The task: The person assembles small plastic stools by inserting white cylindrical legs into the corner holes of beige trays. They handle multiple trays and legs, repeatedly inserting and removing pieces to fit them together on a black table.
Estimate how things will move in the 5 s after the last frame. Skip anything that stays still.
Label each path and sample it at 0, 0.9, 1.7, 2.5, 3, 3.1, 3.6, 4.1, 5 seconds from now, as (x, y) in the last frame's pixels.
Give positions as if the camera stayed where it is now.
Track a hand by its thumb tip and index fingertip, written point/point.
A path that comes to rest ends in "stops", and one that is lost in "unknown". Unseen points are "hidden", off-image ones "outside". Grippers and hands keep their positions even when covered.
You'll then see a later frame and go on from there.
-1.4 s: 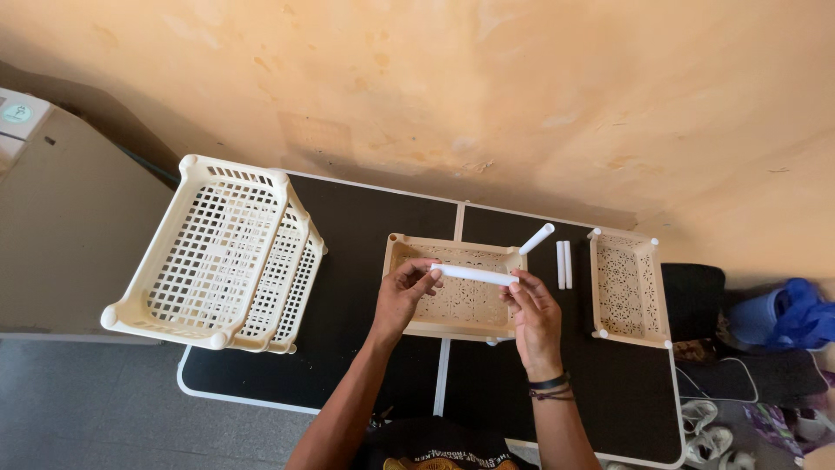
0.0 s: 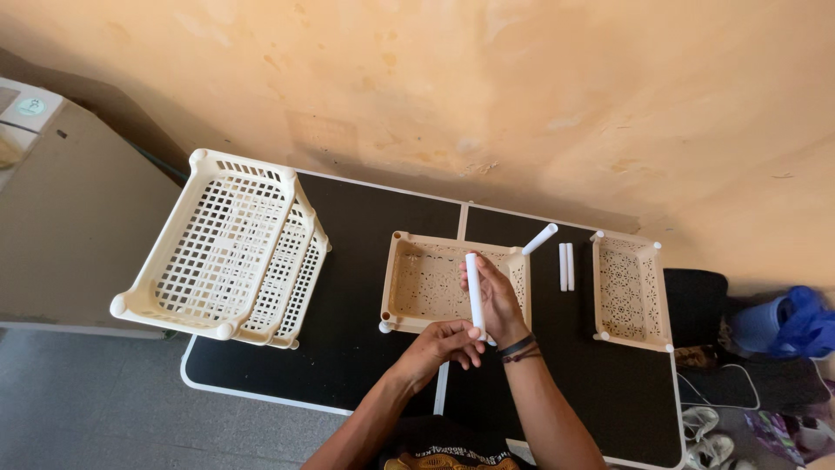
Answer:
left hand: (475, 330)/(479, 344) (452, 272)/(471, 274) (471, 261)/(480, 260) (436, 274)/(441, 267) (433, 284)/(435, 275) (433, 286)/(435, 275) (438, 311)/(437, 302) (469, 325)/(469, 326) (456, 323)/(461, 322)
right hand: (482, 262)/(469, 255) (487, 321)/(475, 309) (469, 331)/(454, 326) (502, 304)/(500, 292) (504, 295)/(504, 278) (505, 295)/(504, 279) (513, 281)/(508, 267) (476, 262)/(462, 263) (474, 260)/(464, 247)

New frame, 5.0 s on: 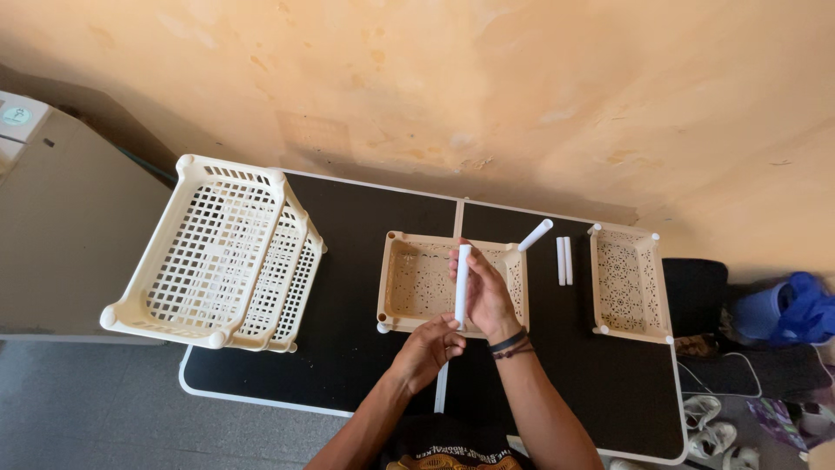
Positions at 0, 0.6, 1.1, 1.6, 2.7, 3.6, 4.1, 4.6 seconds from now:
white cylindrical plastic leg: (462, 286) (464, 297) (467, 288) (465, 290) (478, 295) (469, 280) (464, 285) (466, 287)
left hand: (454, 322)/(459, 321) (453, 265)/(466, 262) (461, 252)/(469, 245) (462, 262)/(472, 253) (482, 303)/(494, 288) (439, 284)/(441, 275) (431, 287)/(433, 279) (430, 296)/(431, 290)
right hand: (470, 258)/(460, 245) (479, 313)/(468, 306) (482, 312)/(469, 312) (473, 316)/(458, 314) (473, 297)/(458, 293) (505, 289)/(497, 281) (501, 292)/(496, 282) (504, 290)/(504, 274)

